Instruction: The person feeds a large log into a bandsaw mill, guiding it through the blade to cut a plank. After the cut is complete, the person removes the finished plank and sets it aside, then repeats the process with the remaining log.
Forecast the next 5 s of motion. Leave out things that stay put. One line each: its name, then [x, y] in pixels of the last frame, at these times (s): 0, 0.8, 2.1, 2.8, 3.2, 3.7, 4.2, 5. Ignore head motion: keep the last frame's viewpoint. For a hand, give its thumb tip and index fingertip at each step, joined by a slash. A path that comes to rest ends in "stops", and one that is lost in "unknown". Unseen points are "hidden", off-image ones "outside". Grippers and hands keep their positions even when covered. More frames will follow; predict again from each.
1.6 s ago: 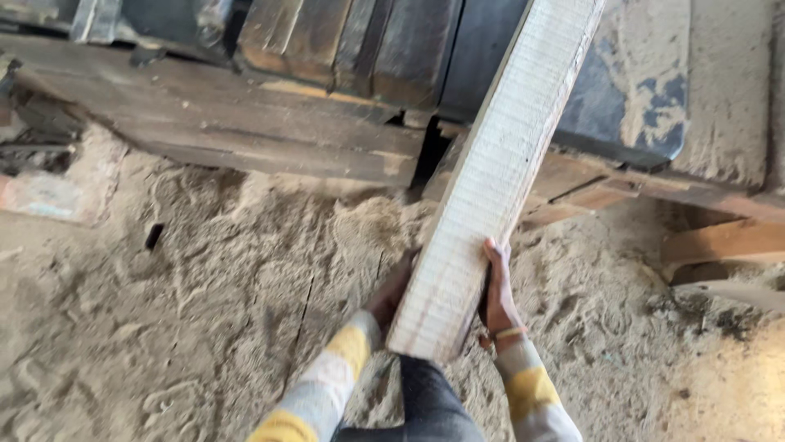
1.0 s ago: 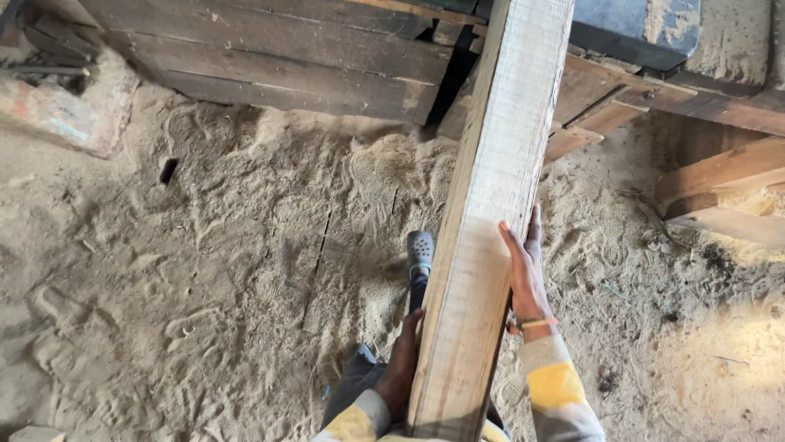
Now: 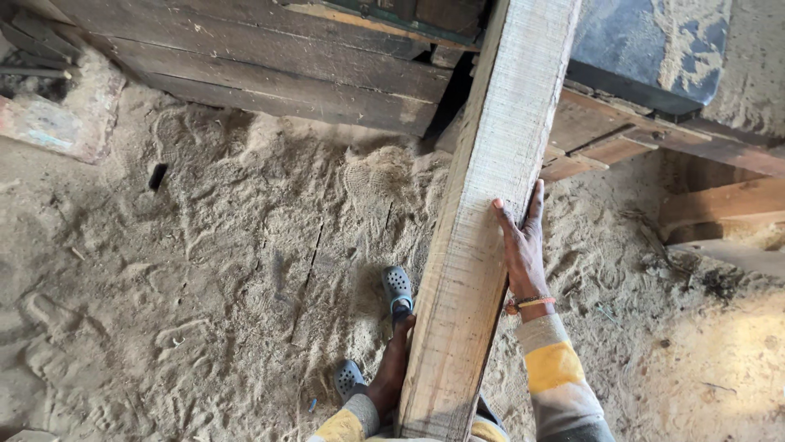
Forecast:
long squared wooden log: [489, 209] [508, 166] [543, 82] [562, 30] [567, 10] outside outside outside
left hand: [408, 317]/[431, 324] [427, 276]/[445, 285] [465, 198]/[469, 209] [518, 152]/[488, 131] [526, 128]/[493, 113] [530, 94]/[496, 83] [560, 47]/[516, 22] outside
right hand: [496, 204]/[539, 179] [520, 155]/[562, 132] [556, 61]/[595, 44] [576, 14]/outside outside outside outside outside

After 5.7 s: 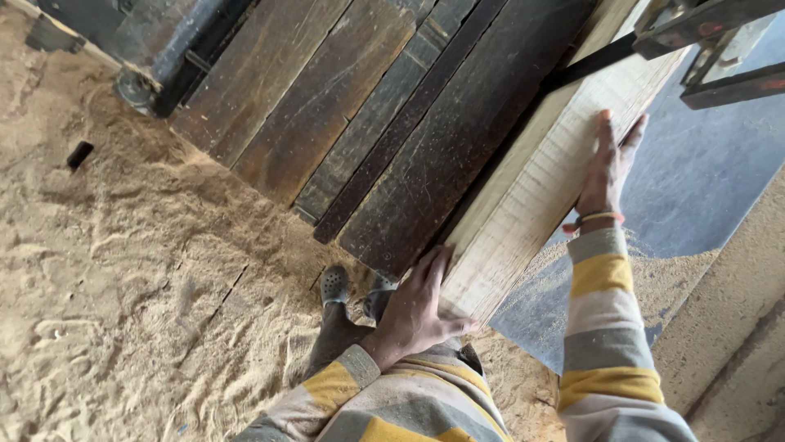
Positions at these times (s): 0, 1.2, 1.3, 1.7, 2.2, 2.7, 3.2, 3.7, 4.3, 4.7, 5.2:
long squared wooden log: [554, 153] [620, 61] [627, 41] outside outside outside outside [586, 212] [432, 347] [378, 370] [369, 380]
left hand: [477, 325]/[444, 240] [516, 194]/[507, 143] [508, 191]/[507, 138] [514, 162]/[508, 112] [511, 152]/[506, 96] [500, 134]/[502, 80] [505, 138]/[501, 98] [493, 266]/[490, 231] [315, 417]/[333, 411] outside/[267, 417] outside
right hand: [602, 118]/[649, 115] [607, 111]/[647, 106] [618, 90]/[659, 85] [646, 27]/[684, 27] outside [675, 13]/[689, 13] [708, 20]/[697, 24] [533, 322]/[551, 299] outside/[391, 417] outside/[331, 428] outside

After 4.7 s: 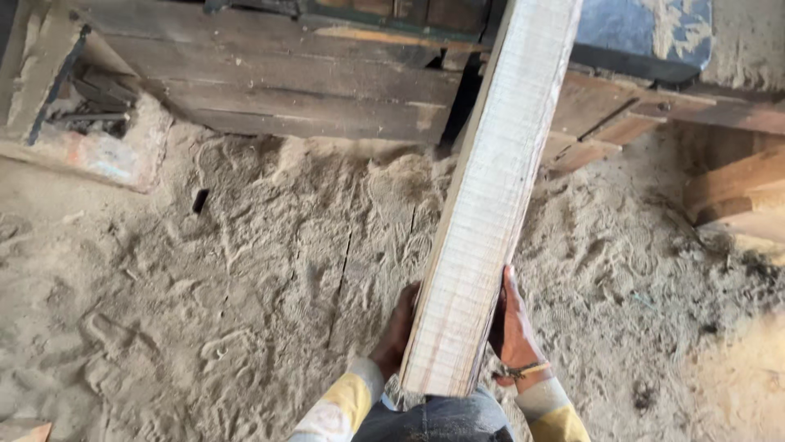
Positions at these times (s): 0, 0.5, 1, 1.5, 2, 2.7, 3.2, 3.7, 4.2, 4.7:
long squared wooden log: [493, 190] [494, 223] [492, 219] [493, 220] [490, 223] [490, 215] [489, 211] stops
left hand: [410, 295]/[424, 288] [423, 357]/[452, 362] [422, 334]/[458, 340] [419, 327]/[452, 338] [419, 326]/[456, 335] [451, 272]/[457, 267] [449, 269]/[463, 265] [454, 262]/[464, 259] [453, 251]/[463, 246] [457, 245]/[445, 226]
right hand: [510, 275]/[483, 274] [522, 344]/[491, 336] [517, 321]/[488, 316] [516, 315]/[487, 309] [514, 315]/[487, 309] [518, 232]/[531, 222] [471, 134]/[527, 99] [473, 131]/[529, 96] [475, 122]/[532, 85] [476, 116]/[533, 79]

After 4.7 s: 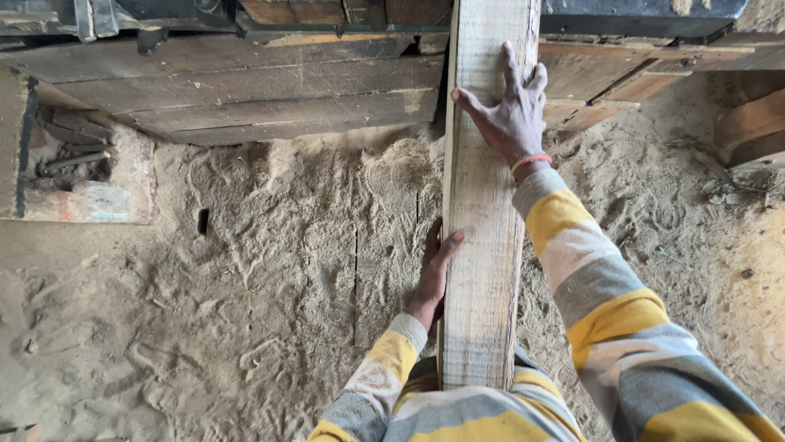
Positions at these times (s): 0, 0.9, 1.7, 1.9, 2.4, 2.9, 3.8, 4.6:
long squared wooden log: [486, 190] [485, 161] [498, 156] [503, 155] [507, 144] [510, 128] [513, 68] [513, 7]
left hand: [456, 240]/[444, 214] [450, 210]/[441, 192] [472, 189]/[477, 180] [468, 183]/[484, 175] [475, 180]/[485, 171] [480, 160]/[489, 152] [482, 96]/[468, 94] [488, 19]/[472, 37]
right hand: [454, 95]/[513, 39] [452, 70]/[510, 13] [472, 56]/[533, 1] [477, 51]/outside [479, 42]/outside [484, 19]/outside outside outside

